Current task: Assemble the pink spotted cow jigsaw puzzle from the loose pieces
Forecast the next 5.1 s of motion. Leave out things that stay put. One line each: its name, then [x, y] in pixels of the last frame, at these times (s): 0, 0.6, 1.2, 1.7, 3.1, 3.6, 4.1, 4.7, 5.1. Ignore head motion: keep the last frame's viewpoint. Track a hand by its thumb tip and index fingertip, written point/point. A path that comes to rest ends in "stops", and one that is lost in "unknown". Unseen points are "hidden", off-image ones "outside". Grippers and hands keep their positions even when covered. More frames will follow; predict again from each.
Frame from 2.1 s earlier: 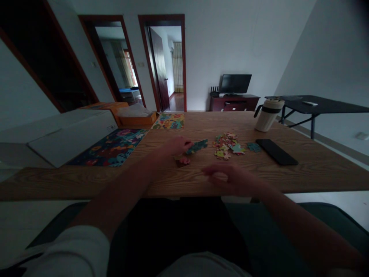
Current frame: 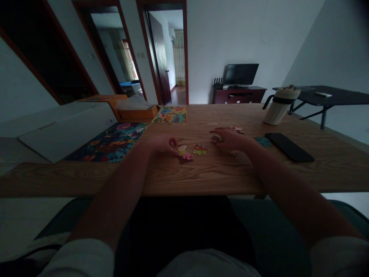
green and pink joined puzzle section: [184, 153] [187, 149] [191, 146] [195, 146] [204, 143] hidden hidden hidden hidden
teal-backed puzzle piece: [264, 142] [264, 142] [264, 142] [264, 142] [264, 142] [260, 140] [256, 139] [246, 133] [241, 129]
left hand: [179, 155]/[176, 149] [188, 153]/[186, 149] [191, 154]/[186, 153] [190, 155]/[195, 143] [198, 139]/[194, 140] [217, 152]/[217, 145] [211, 148]/[211, 146] [208, 148]/[209, 145] [207, 145]/[206, 141]
right hand: [215, 145]/[208, 134] [205, 150]/[200, 138] [204, 147]/[200, 138] [203, 150]/[195, 140] [217, 134]/[215, 125] unknown

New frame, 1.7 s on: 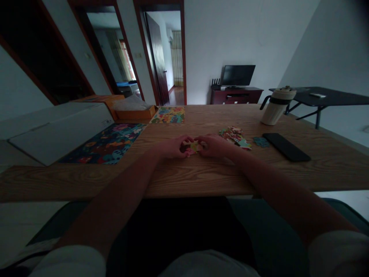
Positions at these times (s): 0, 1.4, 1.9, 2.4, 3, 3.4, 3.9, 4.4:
green and pink joined puzzle section: [193, 147] [203, 143] hidden hidden hidden hidden hidden hidden
pile of loose puzzle pieces: [235, 136] [235, 136] [235, 136] [235, 136] [235, 136] [235, 136] [226, 142] [204, 145]
teal-backed puzzle piece: [261, 142] [261, 142] [257, 140] [254, 139] [244, 133] [239, 130] hidden hidden
left hand: [188, 155]/[194, 144] [197, 140]/[192, 141] [216, 152]/[216, 145] [209, 148]/[209, 146] [206, 148]/[208, 146] [205, 145]/[204, 142] [215, 145]/[215, 137] unknown
right hand: [201, 151]/[194, 140] [215, 134]/[213, 125] unknown

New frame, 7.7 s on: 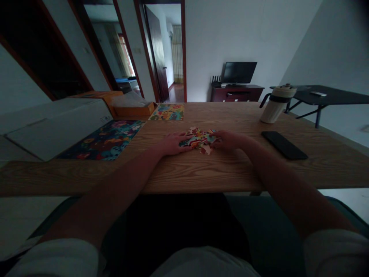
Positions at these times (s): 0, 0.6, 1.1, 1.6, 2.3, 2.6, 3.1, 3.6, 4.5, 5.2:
pile of loose puzzle pieces: [199, 140] [201, 128] [204, 124] [200, 127] stops
pink puzzle piece with dark red spots: [206, 149] [206, 149] [206, 149] [202, 157] [197, 149] [200, 151] [193, 158] [202, 148] stops
light blue puzzle piece: hidden [215, 142] [215, 142] [225, 139] [227, 139] [228, 139] stops
pink and magenta puzzle piece: hidden hidden hidden hidden [214, 135] [210, 140] [195, 144] [191, 147] [194, 149] [195, 149]
left hand: [193, 148]/[193, 136] [199, 133]/[198, 125] [208, 139]/[205, 135] [203, 155]/[205, 159] [200, 151]/[195, 149] [201, 157]/[205, 156] [193, 149]/[197, 151] [186, 152]/[191, 145] [191, 154]/[193, 151] [193, 154]/[194, 150]
right hand: [210, 146]/[207, 139] [212, 129]/[214, 127] [219, 125]/[219, 122] [222, 143]/[218, 139] [216, 138]/[215, 139] [216, 142]/[216, 141] [199, 154]/[191, 151] [210, 154]/[201, 156] [204, 154]/[202, 146] [202, 146]/[203, 139]

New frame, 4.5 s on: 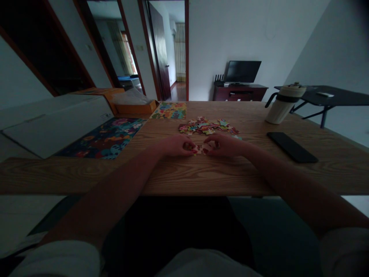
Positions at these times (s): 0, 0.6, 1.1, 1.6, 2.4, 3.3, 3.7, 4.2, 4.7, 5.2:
pink puzzle piece with dark red spots: [206, 148] [206, 149] [217, 149] [226, 149] stops
yellow-green and pink puzzle piece: hidden hidden hidden hidden [224, 128] [202, 156] [195, 158] [195, 157] stops
left hand: [193, 154]/[195, 151] [195, 154]/[196, 150] [195, 154]/[196, 149] [193, 154]/[194, 148] [193, 153]/[194, 148] [186, 153]/[188, 147] [192, 151]/[192, 151] [192, 151]/[192, 151] [194, 150]/[191, 151] [196, 153]/[194, 148]
right hand: [207, 154]/[204, 146] [205, 146]/[206, 139] [216, 144]/[212, 139] unknown

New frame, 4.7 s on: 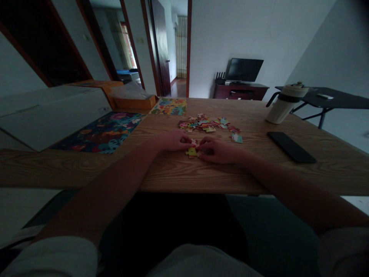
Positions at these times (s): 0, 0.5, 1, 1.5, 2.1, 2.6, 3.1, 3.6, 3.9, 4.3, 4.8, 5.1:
pink puzzle piece with dark red spots: [225, 147] [225, 147] [225, 147] [225, 147] [224, 146] [206, 146] [201, 147] [205, 155] [207, 156] [209, 152] [225, 145] [225, 145]
left hand: [193, 147]/[191, 148] [195, 150]/[194, 145] [190, 159]/[193, 147] [189, 159]/[194, 146] [192, 154]/[194, 146] stops
right hand: [201, 157]/[194, 155] [205, 145]/[200, 141] [230, 130]/[228, 129] [235, 144]/[232, 139] [225, 150]/[226, 143] [210, 152]/[204, 148] [209, 153]/[200, 156] [214, 161]/[201, 154] [214, 164]/[203, 161] [216, 159]/[205, 152] [227, 135]/[221, 131] [235, 122]/[229, 120]

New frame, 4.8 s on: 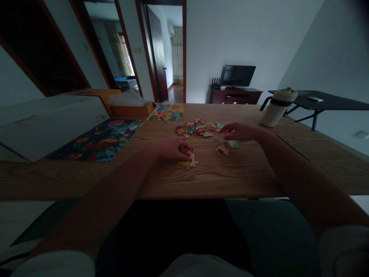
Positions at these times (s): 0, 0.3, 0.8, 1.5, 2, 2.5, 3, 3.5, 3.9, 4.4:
pile of loose puzzle pieces: [199, 129] [199, 129] [199, 129] [191, 128] [193, 128] [196, 129] [198, 130] [202, 132] [207, 133] [207, 133]
pink puzzle piece with dark red spots: [222, 149] [222, 149] [222, 149] [222, 149] [222, 149] [222, 149] [222, 149] [222, 149] [222, 152] [214, 153]
right hand: [224, 139]/[218, 135] [232, 126]/[225, 124] [226, 131]/[220, 129] [197, 133]/[192, 131] unknown

